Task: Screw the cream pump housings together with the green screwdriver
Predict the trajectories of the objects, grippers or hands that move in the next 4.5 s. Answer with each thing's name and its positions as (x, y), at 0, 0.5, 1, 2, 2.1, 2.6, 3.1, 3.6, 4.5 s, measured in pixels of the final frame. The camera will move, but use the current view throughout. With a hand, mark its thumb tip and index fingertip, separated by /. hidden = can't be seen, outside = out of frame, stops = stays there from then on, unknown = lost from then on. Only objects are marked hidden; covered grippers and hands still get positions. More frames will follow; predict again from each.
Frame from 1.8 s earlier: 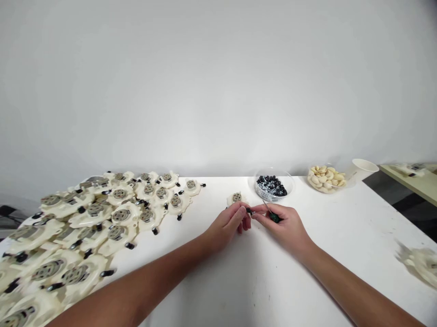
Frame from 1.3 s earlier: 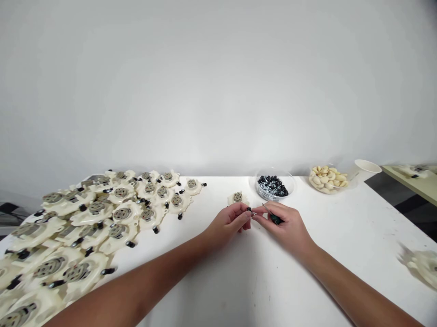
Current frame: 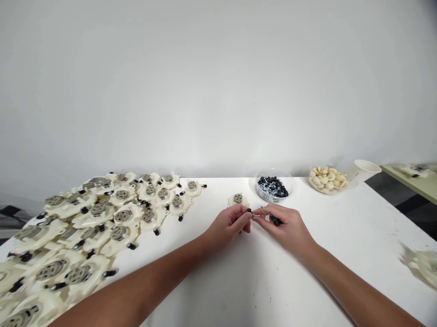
green screwdriver: (273, 219) (273, 219) (272, 219) (272, 220) (271, 220) (270, 218) (263, 217) (263, 215) (261, 211)
small black plastic fitting: (249, 211) (250, 212) (249, 211) (249, 212) (249, 212) (248, 213) (238, 204) (237, 201) (235, 200)
left hand: (252, 215)/(249, 224) (253, 215)/(249, 225) (252, 215)/(249, 225) (252, 216)/(248, 226) (252, 216)/(248, 226) (251, 217)/(246, 225) (237, 205)/(235, 214) stops
right hand: (257, 218)/(254, 216) (256, 220)/(255, 216) (256, 221)/(255, 216) (257, 220)/(255, 219) (257, 219)/(255, 219) (258, 218)/(260, 224) (257, 218)/(254, 221) (262, 220)/(261, 217) (263, 213)/(254, 206)

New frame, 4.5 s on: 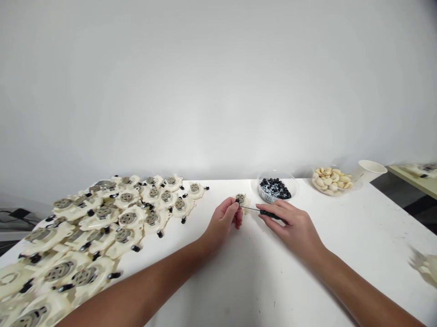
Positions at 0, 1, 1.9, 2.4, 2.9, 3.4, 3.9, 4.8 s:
green screwdriver: (264, 213) (265, 211) (263, 211) (265, 209) (259, 214) (265, 205) (273, 218) (278, 257)
small black plastic fitting: (238, 202) (237, 201) (235, 200) (236, 201) (237, 203) (233, 199) (248, 220) (259, 226)
left hand: (239, 204)/(237, 214) (238, 202)/(237, 213) (237, 202)/(235, 212) (237, 202)/(236, 213) (237, 204)/(237, 213) (235, 201)/(234, 211) (246, 224)/(246, 233) (257, 231)/(258, 239)
right hand: (266, 215)/(257, 208) (266, 215)/(262, 210) (264, 216)/(267, 218) (267, 212)/(270, 211) (264, 211)/(267, 223) (272, 207)/(269, 203) (279, 214)/(277, 214) (261, 226)/(266, 241)

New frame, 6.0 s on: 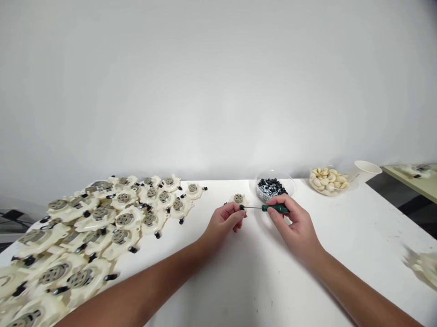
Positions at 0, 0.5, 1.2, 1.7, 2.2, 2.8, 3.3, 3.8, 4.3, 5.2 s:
green screwdriver: (268, 208) (269, 206) (268, 208) (264, 209) (266, 208) (265, 211) (268, 201) (267, 201) (263, 207) (260, 207)
small black plastic fitting: (242, 207) (237, 205) (237, 206) (235, 204) (236, 206) (236, 206) (251, 221) (257, 222) (252, 221) (218, 201)
left hand: (244, 212)/(241, 220) (239, 208)/(241, 217) (239, 209)/(240, 219) (237, 207)/(238, 217) (240, 209)/(240, 219) (238, 208)/(237, 220) (251, 227)/(245, 234) (256, 231)/(250, 236) (248, 225)/(244, 234) (217, 204)/(217, 218)
right hand: (271, 209)/(268, 206) (271, 209)/(270, 206) (268, 211)/(269, 209) (264, 212)/(265, 209) (266, 205)/(269, 212) (265, 204)/(275, 223) (259, 215)/(262, 214) (257, 216)/(265, 216) (258, 212)/(262, 219) (261, 212)/(254, 216)

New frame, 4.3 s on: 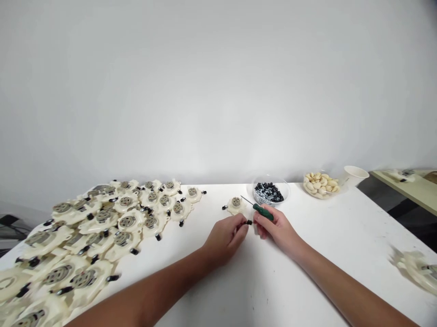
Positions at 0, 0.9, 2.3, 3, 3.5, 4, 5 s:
green screwdriver: (259, 209) (256, 209) (249, 216) stops
small black plastic fitting: (249, 223) (218, 203) (219, 218) (225, 211) (222, 211) (220, 206) (223, 211)
left hand: (245, 226)/(241, 235) (217, 207)/(216, 219) (215, 211)/(214, 213) (223, 214)/(222, 213) (220, 211)/(222, 209) (219, 205)/(221, 206) (216, 213)/(218, 212)
right hand: (254, 214)/(259, 221) (257, 213)/(251, 218) (252, 222)/(243, 211) (251, 222)/(243, 212) stops

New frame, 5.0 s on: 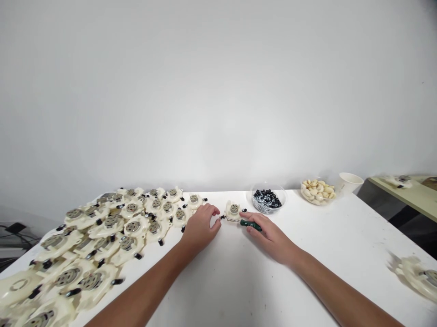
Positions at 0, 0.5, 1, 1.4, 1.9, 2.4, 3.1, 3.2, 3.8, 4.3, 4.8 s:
left hand: (216, 219)/(219, 218) (215, 220)/(219, 221) (220, 217)/(220, 220) (217, 211)/(218, 215) (220, 213)/(220, 217) (220, 209)/(219, 213) (217, 205)/(218, 210) (218, 206)/(218, 210) (222, 210)/(219, 212) stops
right hand: (249, 228)/(242, 221) (249, 228)/(242, 221) (248, 227)/(242, 221) (249, 227)/(242, 221) (246, 230)/(243, 229) (245, 232)/(243, 232) (246, 232)/(242, 230) (246, 231)/(242, 228) (246, 230)/(240, 221) (246, 231)/(242, 229) (245, 228)/(242, 226)

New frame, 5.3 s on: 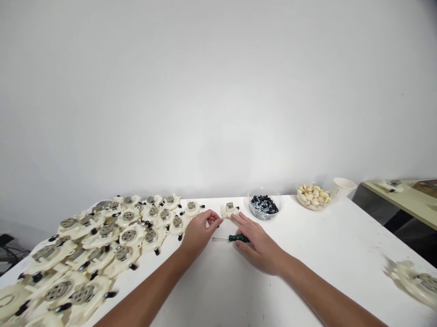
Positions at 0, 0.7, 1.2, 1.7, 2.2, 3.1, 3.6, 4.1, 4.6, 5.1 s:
left hand: (221, 219)/(219, 223) (218, 230)/(225, 227) (218, 223)/(221, 222) (220, 221)/(222, 219) (219, 221)/(220, 219) stops
right hand: (237, 242)/(236, 244) (240, 236)/(235, 229) (240, 237)/(239, 237) (240, 239)/(239, 240) (240, 239)/(239, 243) (240, 240)/(241, 244) stops

